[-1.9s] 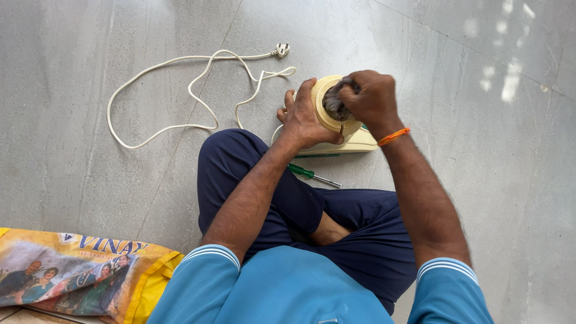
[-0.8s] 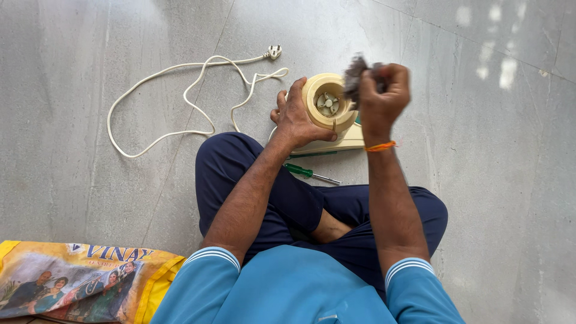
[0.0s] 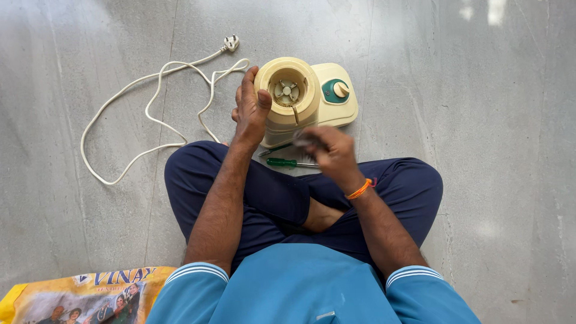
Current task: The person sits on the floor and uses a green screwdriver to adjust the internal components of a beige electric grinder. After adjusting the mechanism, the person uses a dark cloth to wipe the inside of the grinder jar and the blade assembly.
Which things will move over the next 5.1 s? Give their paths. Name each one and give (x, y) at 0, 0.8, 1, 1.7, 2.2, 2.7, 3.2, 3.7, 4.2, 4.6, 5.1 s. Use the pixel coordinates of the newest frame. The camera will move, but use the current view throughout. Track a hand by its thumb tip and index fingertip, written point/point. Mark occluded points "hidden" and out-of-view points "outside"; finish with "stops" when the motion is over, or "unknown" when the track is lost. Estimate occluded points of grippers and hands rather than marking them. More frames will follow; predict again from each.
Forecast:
dark grey cloth: (308, 143) (290, 119) (265, 150) (324, 125) (310, 132) (267, 151) (329, 119) (332, 114) (344, 103) (343, 108) (324, 123)
right hand: (310, 143)/(304, 131) (297, 127)/(297, 117) (273, 149)/(266, 145) (335, 127)/(330, 120) (310, 128)/(322, 122) (283, 146)/(278, 140) (347, 105)/(345, 102) (341, 110)/(335, 103) (349, 97)/(345, 91) (349, 100)/(345, 98) (330, 117)/(326, 117)

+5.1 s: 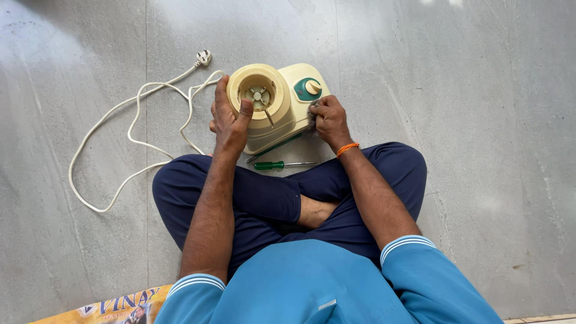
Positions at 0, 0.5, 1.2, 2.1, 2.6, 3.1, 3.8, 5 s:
dark grey cloth: (312, 117) (299, 96) (297, 100) (312, 132) (293, 114) (281, 123) (333, 86) (331, 106)
left hand: (249, 103)/(226, 79) (260, 109)/(230, 80) (254, 107)/(225, 78) (252, 108)/(223, 78) (254, 106)/(224, 77) stops
right hand: (317, 110)/(313, 111) (298, 102)/(293, 99) (296, 106)/(292, 96) (310, 118)/(304, 116) (295, 121)/(294, 104) (289, 133)/(286, 123) (342, 98)/(341, 86) (327, 113)/(329, 111)

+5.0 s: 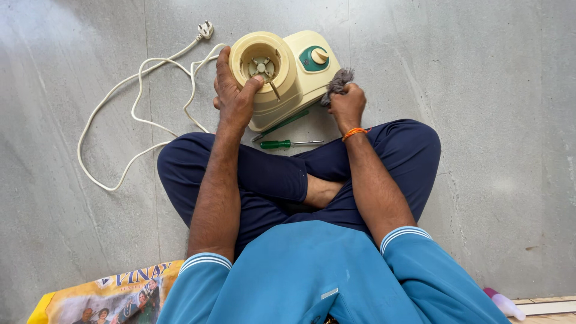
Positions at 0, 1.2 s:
right hand: (333, 93)/(335, 91) (344, 89)/(342, 85)

